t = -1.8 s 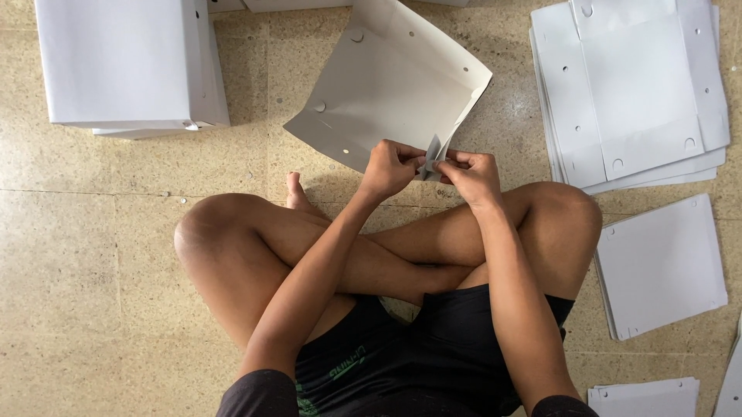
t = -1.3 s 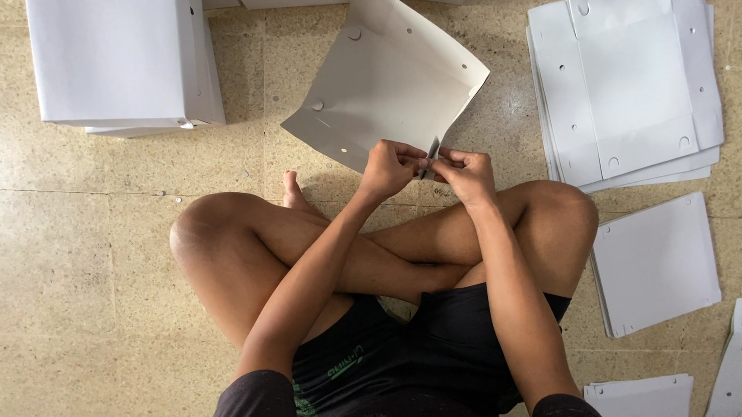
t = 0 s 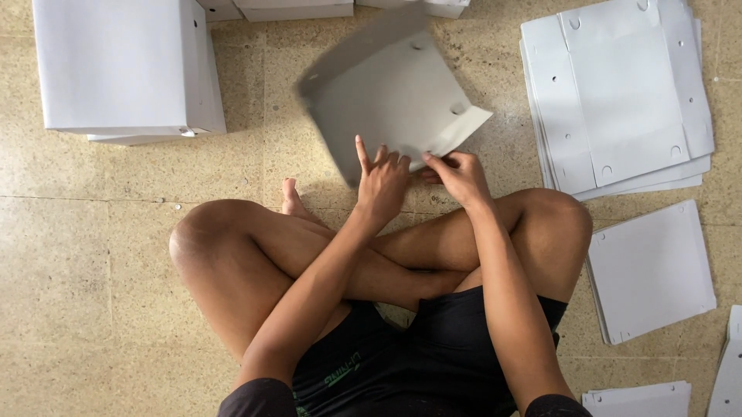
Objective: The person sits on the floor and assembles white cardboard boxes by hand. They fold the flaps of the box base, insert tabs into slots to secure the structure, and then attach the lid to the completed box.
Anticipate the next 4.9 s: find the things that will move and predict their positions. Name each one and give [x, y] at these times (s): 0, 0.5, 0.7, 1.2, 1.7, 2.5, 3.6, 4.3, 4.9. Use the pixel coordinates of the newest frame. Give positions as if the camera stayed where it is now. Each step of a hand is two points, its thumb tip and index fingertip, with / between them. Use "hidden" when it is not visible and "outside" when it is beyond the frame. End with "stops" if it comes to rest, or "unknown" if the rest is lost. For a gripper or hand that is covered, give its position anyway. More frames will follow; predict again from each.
white cardboard box base: [388, 95] [370, 111] [386, 123] [398, 122] [398, 116] [391, 109] [390, 111] [379, 110] [367, 113]
left hand: [398, 181]/[405, 166] [363, 176]/[370, 181] [355, 182]/[361, 177] [411, 195]/[411, 186] [420, 191]/[413, 187] [403, 180]/[403, 181] [385, 185]/[391, 181] [405, 173]/[405, 162] [409, 162]/[404, 158]
right hand: [412, 158]/[422, 174] [445, 147]/[457, 155] [440, 148]/[448, 157] [450, 157]/[461, 152] [448, 157]/[454, 155] [444, 148]/[446, 143] [465, 124]/[451, 138] [411, 174]/[420, 164] [415, 163]/[419, 155]

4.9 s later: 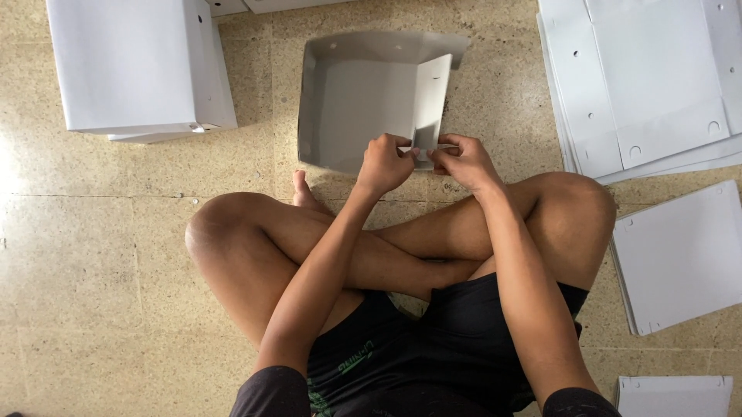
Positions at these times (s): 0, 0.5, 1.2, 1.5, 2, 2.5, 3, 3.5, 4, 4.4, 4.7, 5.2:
white cardboard box base: [373, 101] [367, 115] [369, 114] [370, 115] [372, 114] [371, 114] [362, 114] [367, 127] [403, 130] [395, 135] [396, 137] [374, 155]
left hand: [418, 149]/[413, 146] [419, 153]/[417, 147] [423, 150]/[416, 147] [422, 152]/[423, 146] [425, 149]/[427, 147] [431, 145]/[430, 144] [433, 145]/[427, 143] [427, 168]/[426, 164] [433, 190]/[433, 184] [462, 85]/[491, 68] [491, 114]/[464, 97] [424, 126]/[425, 141]
right hand: [424, 151]/[428, 142] [422, 162]/[424, 146] [423, 158]/[430, 141] [426, 154]/[435, 137] [433, 147]/[438, 134] [433, 141]/[441, 132] [429, 135]/[430, 136] [426, 144]/[434, 142] [469, 123]/[469, 130] [462, 126]/[464, 121] [453, 138]/[453, 139] [454, 119]/[464, 110]

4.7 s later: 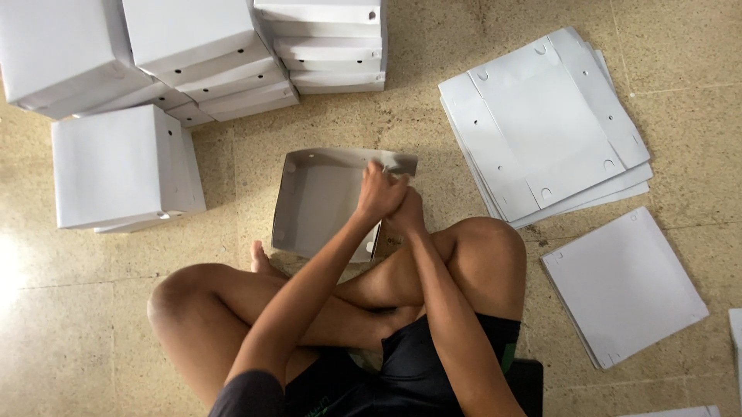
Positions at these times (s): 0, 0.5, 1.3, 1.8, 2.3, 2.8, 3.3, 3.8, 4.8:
white cardboard box base: [335, 205] [320, 222] [340, 209] [320, 198] [323, 199] [326, 209] stops
left hand: [408, 178]/[388, 167] [357, 194]/[363, 205] [387, 160]/[387, 159] [367, 195]/[366, 178] [371, 194]/[373, 186] [366, 188]/[372, 187] stops
right hand: [384, 200]/[384, 201] [376, 185]/[387, 178] [406, 191]/[401, 207] [385, 185]/[386, 197] [387, 187]/[391, 199] [377, 186]/[381, 197] [379, 193]/[383, 203] [370, 189]/[373, 195] [376, 186]/[381, 188]

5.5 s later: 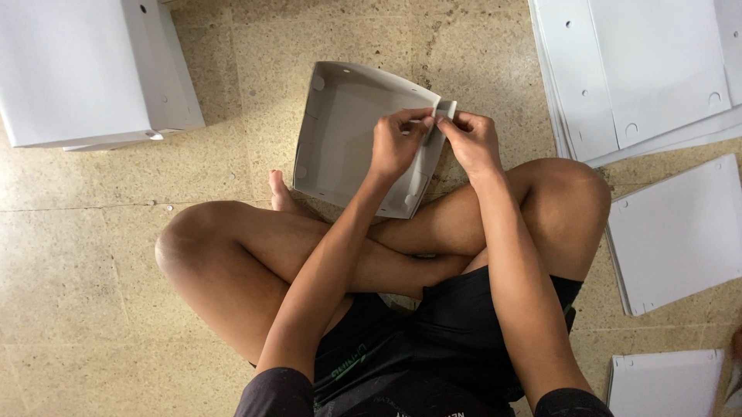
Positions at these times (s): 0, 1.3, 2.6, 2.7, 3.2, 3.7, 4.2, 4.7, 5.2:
white cardboard box base: [366, 139] [367, 138] [372, 140] [375, 126] [375, 116] [309, 52] [201, 50] stops
left hand: [431, 117]/[431, 109] [431, 108]/[433, 99] [307, 51]/[327, 79] [289, 38]/[298, 40] [333, 181]/[315, 160] [316, 175]/[306, 131] [301, 153]/[250, 116] [403, 176]/[399, 133] [628, 204]/[672, 203]
right hand: [437, 114]/[441, 135] [434, 109]/[441, 111] [415, 75]/[403, 82] [417, 69]/[403, 58] [411, 198]/[422, 174] [354, 135]/[355, 127] [296, 129]/[284, 91] [658, 167]/[673, 135] [667, 250]/[699, 221]

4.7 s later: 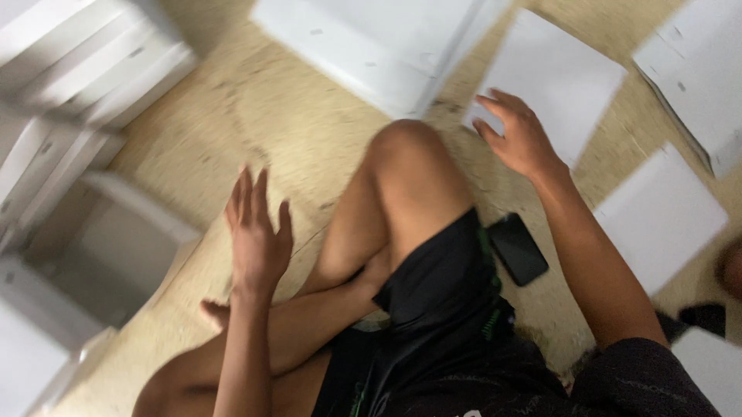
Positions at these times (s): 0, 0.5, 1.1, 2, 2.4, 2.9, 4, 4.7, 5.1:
white cardboard lid sheet: hidden hidden hidden hidden [464, 105] [239, 144] [233, 149] [238, 145] [252, 150]
left hand: [287, 203]/[266, 171] [496, 158]/[524, 144] [489, 177]/[493, 178] [482, 207]/[505, 195] [348, 201]/[345, 164] [270, 207]/[279, 200] [276, 207]/[280, 201] [300, 168]/[303, 163] [299, 165]/[303, 154]
right hand: [477, 123]/[475, 97] [533, 180]/[543, 150] [518, 209]/[522, 201] unknown

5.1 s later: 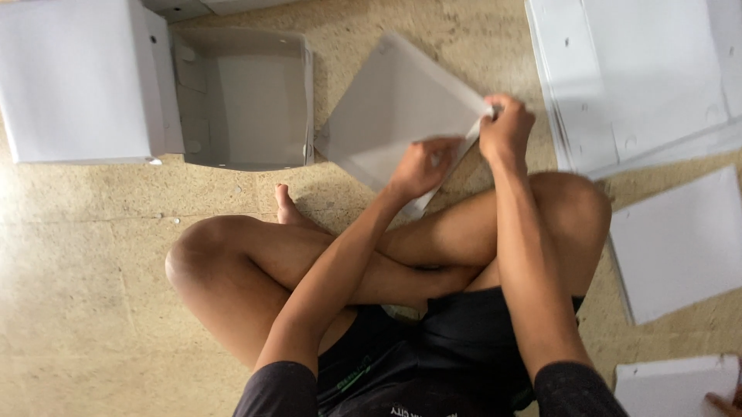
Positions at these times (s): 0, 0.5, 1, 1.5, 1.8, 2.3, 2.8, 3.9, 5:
white cardboard lid sheet: [400, 122] [395, 133] [369, 159] [373, 156] [376, 158] [375, 155] [377, 152] [379, 149] [382, 140]
left hand: [447, 156]/[455, 147] [409, 127]/[410, 95] [429, 120]/[428, 98] [425, 112]/[424, 95] [433, 117]/[422, 92] [434, 113]/[424, 94] [436, 105]/[426, 87] [436, 101]/[434, 96] [433, 87]/[437, 84]
right hand: [491, 114]/[491, 102] [467, 95]/[461, 78] [451, 114]/[433, 94] [438, 109]/[435, 98] [442, 109]/[447, 94] [442, 102]/[447, 89] [444, 97]/[447, 84] [441, 93]/[451, 84] [440, 87]/[450, 78]

